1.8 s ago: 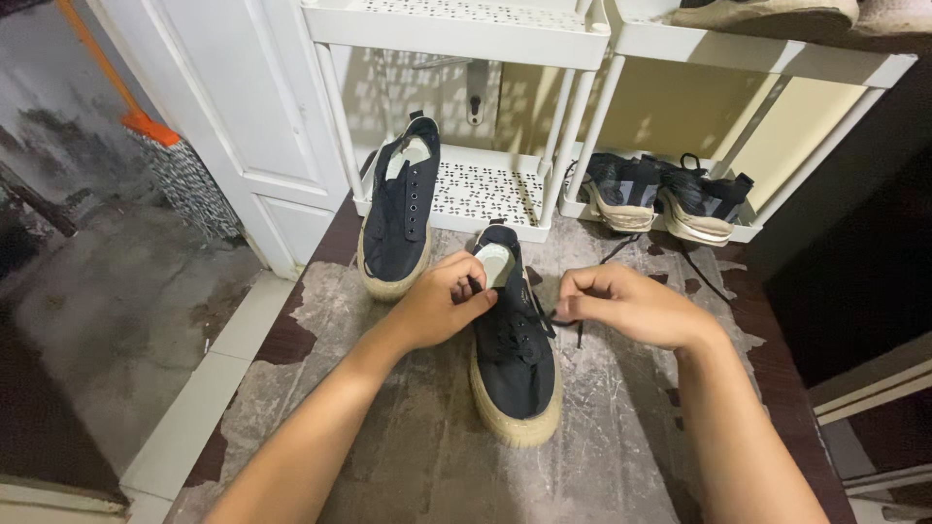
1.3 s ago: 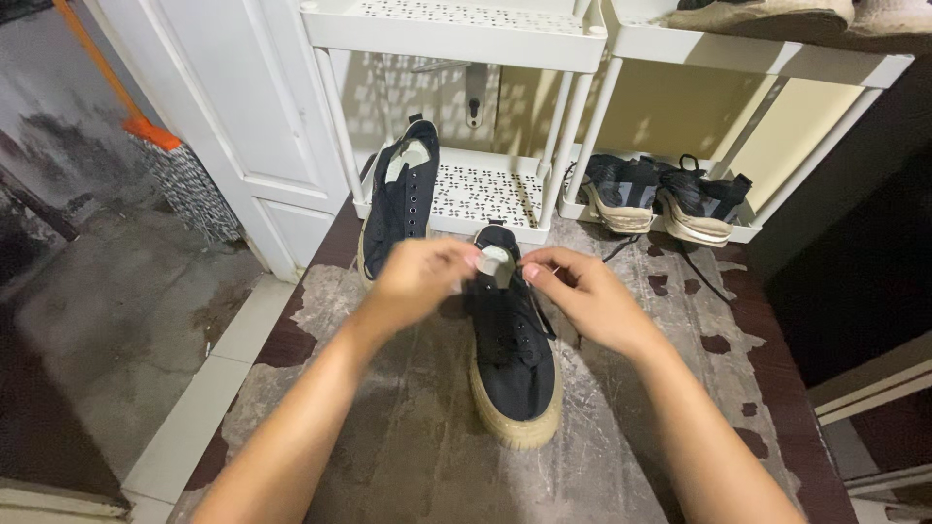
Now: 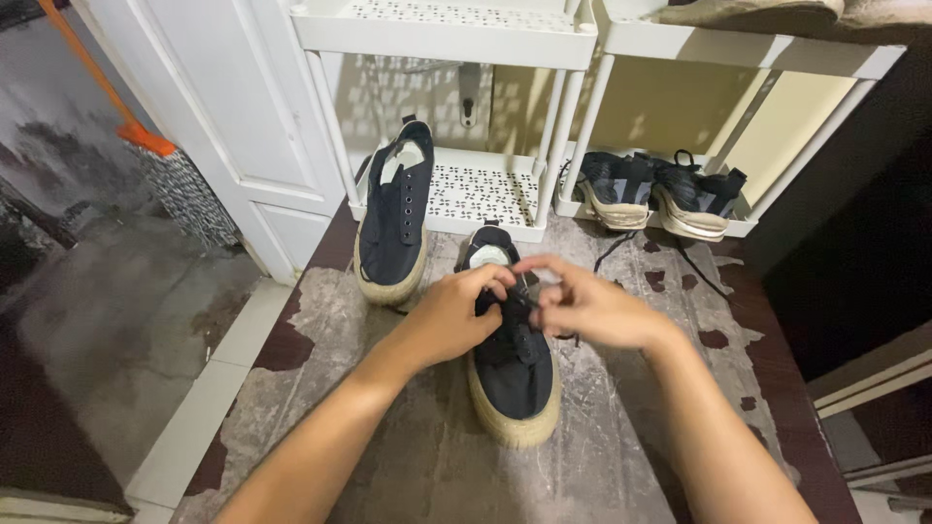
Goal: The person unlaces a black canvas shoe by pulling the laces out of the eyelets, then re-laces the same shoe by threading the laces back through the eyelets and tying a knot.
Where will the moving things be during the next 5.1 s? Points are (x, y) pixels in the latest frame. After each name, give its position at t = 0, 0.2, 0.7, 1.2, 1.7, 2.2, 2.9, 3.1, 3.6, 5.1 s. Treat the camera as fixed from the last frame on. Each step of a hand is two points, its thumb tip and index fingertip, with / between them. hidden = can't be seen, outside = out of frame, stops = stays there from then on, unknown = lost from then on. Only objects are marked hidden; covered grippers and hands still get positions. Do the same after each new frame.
black canvas shoe with tan sole: (511, 341) (509, 335) (511, 334) (512, 335) (505, 337) (514, 323) stops
left hand: (500, 313)/(511, 282) (526, 315)/(512, 294) (445, 234)/(448, 236) (504, 263)/(489, 238) (513, 273)/(505, 278) (505, 262)/(500, 265) (498, 269)/(500, 270) (499, 266)/(499, 265) (500, 267)/(502, 265) (499, 274)/(497, 277)
right hand: (535, 325)/(513, 274) (559, 285)/(535, 236) (543, 282)/(536, 272) (513, 306)/(524, 313) (516, 295)/(525, 303) (521, 290)/(526, 291) (508, 283)/(519, 292) (526, 284)/(530, 293) (509, 281)/(521, 281) (539, 284)/(541, 285)

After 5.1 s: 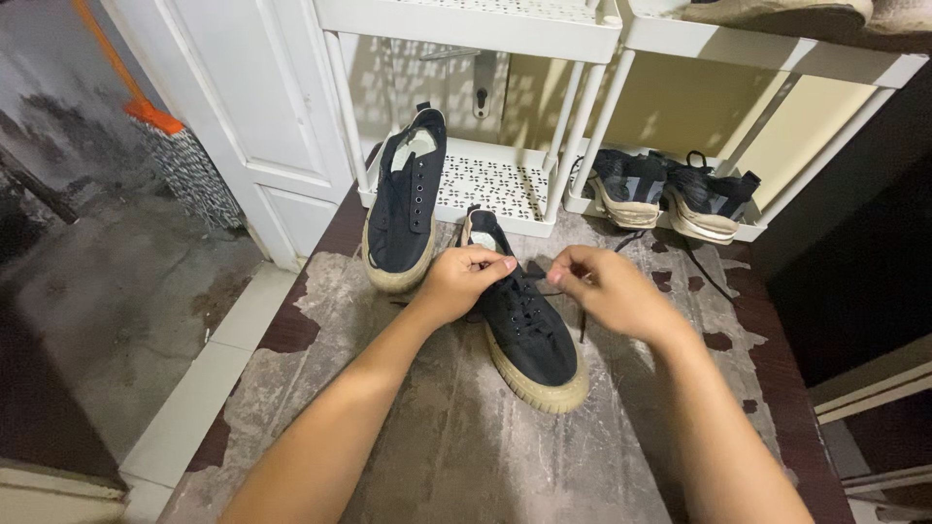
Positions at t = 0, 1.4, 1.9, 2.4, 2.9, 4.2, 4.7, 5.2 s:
black shoelace: (542, 295) (547, 301) (549, 294) (550, 303) (547, 303) (514, 292) (515, 279) (522, 297)
left hand: (511, 266)/(508, 269) (513, 261)/(511, 268) (510, 262)/(511, 271) (510, 260)/(506, 271) (508, 265)/(511, 268) (510, 285)/(506, 284) (467, 226)/(466, 201) (501, 300)/(506, 275)
right hand: (553, 278)/(554, 279) (547, 273)/(555, 272) (561, 275)/(562, 266) (555, 269)/(564, 273) (555, 267)/(562, 252) (522, 303)/(521, 290) (535, 298)/(535, 289) (533, 298)/(533, 290)

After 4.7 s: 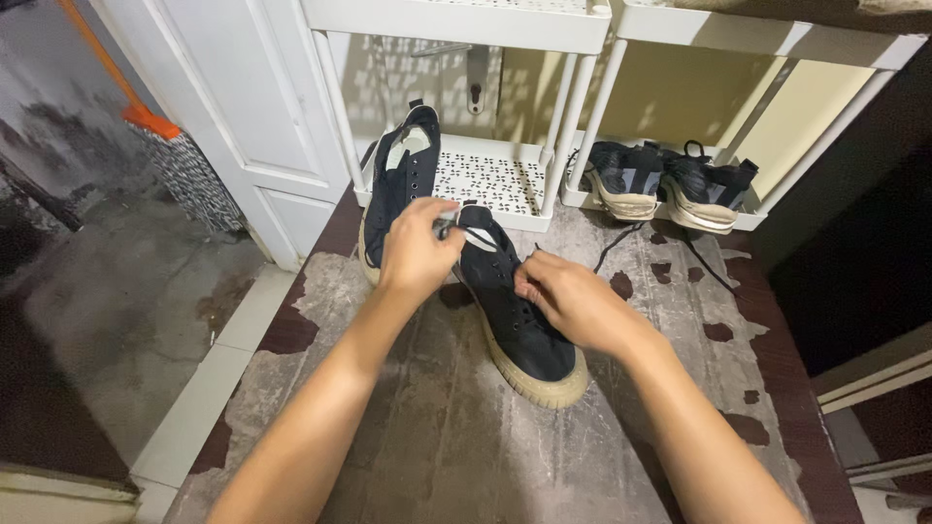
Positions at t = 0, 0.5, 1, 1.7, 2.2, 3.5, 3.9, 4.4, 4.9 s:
black shoelace: (505, 278) (513, 296) (508, 288) (521, 296) (510, 291) (535, 295) stops
left hand: (456, 226)/(455, 201) (492, 299)/(497, 274) (496, 294)/(495, 280) (499, 284)/(502, 255) (499, 281)/(499, 253) (498, 286)/(502, 253) stops
right hand: (525, 296)/(525, 287) (523, 296)/(523, 288) (518, 303)/(512, 284) (528, 302)/(535, 289) (509, 303)/(513, 285) (543, 302)/(551, 297) (523, 312)/(529, 293) (526, 310)/(534, 300) (523, 312)/(532, 293)

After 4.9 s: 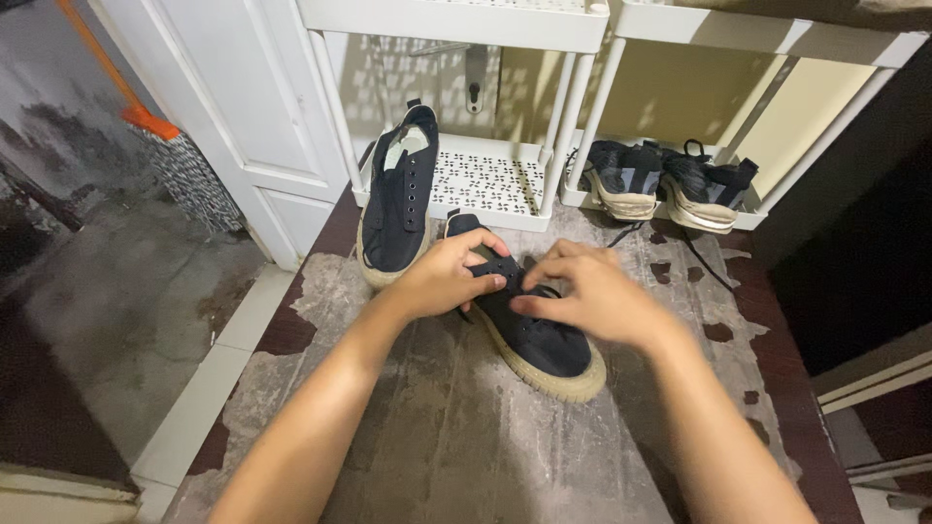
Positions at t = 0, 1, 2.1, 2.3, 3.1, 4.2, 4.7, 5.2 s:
black shoelace: (530, 293) (525, 292) (550, 304) (534, 300) (527, 297) (530, 295) (546, 302) (545, 296)
left hand: (500, 287)/(504, 258) (502, 284)/(501, 261) (489, 287)/(488, 291) (496, 296)/(481, 304) (518, 269)/(512, 287) (518, 263)/(511, 276) (520, 264)/(513, 274) (521, 263)/(515, 265)
right hand: (524, 310)/(533, 292) (502, 311)/(532, 302) (570, 304)/(569, 295) (540, 288)/(542, 279) (526, 287)/(538, 289) (529, 286)/(543, 289) (556, 300)/(570, 306) (543, 284)/(562, 290)

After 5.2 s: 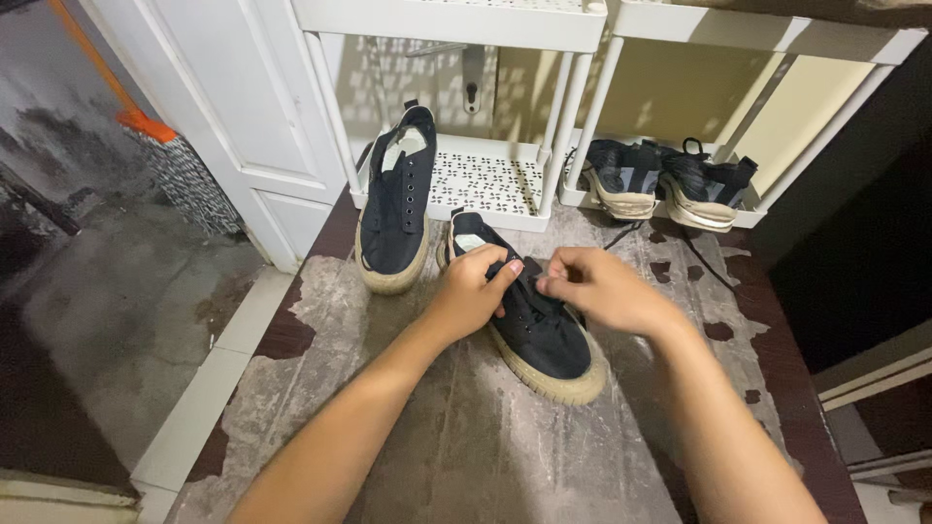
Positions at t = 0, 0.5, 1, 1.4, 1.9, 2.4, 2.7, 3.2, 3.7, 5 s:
black shoelace: (545, 298) (549, 300) (560, 294) (553, 300) (561, 294) (567, 293) (553, 300) (561, 292) (549, 270) (527, 300)
left hand: (521, 265)/(514, 268) (519, 268)/(516, 274) (522, 267)/(513, 276) (521, 267)/(516, 275) (520, 268)/(516, 277) (518, 268)/(518, 274) (521, 273)/(512, 246) (531, 281)/(532, 267) (424, 203)/(432, 198) (519, 311)/(525, 289)
right hand: (542, 286)/(561, 292) (551, 290)/(556, 291) (576, 288)/(582, 295) (555, 288)/(565, 292) (574, 289)/(584, 294) (576, 274)/(589, 274) (551, 319)/(560, 298) (563, 269)/(564, 282) (612, 208)/(602, 199) (531, 299)/(535, 290)

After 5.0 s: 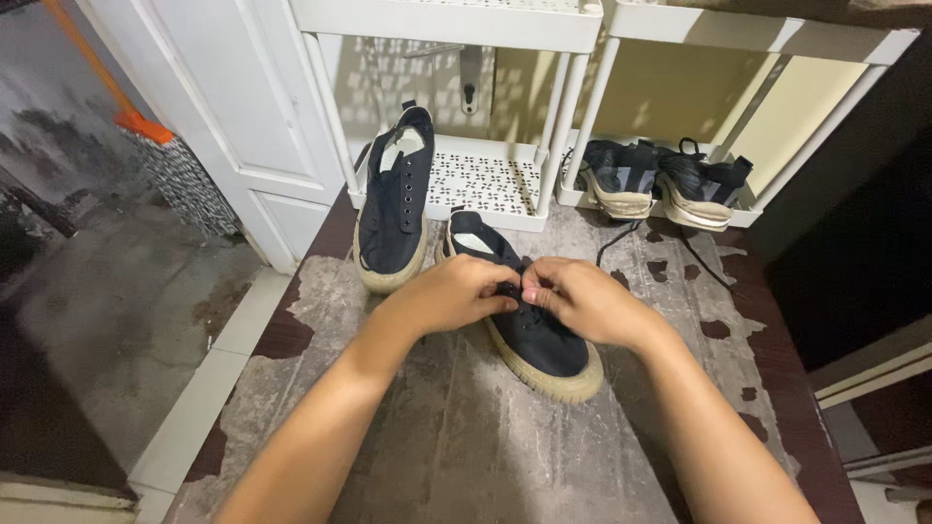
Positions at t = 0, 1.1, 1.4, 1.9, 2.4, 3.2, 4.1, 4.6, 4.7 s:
black canvas shoe with tan sole: (523, 309) (513, 284) stops
black shoelace: (524, 298) (522, 280) (514, 276) (514, 275) (514, 275) (524, 277) (536, 289) (518, 282) (527, 282)
left hand: (516, 309)/(522, 287) (500, 276)/(503, 266) stops
right hand: (528, 298)/(532, 289) (534, 292)/(542, 287) (525, 295)/(535, 287) (521, 295)/(531, 286) (512, 296)/(530, 283) (534, 308)/(540, 293) (553, 319)/(559, 310) (522, 304)/(535, 298) (536, 317)/(546, 313)

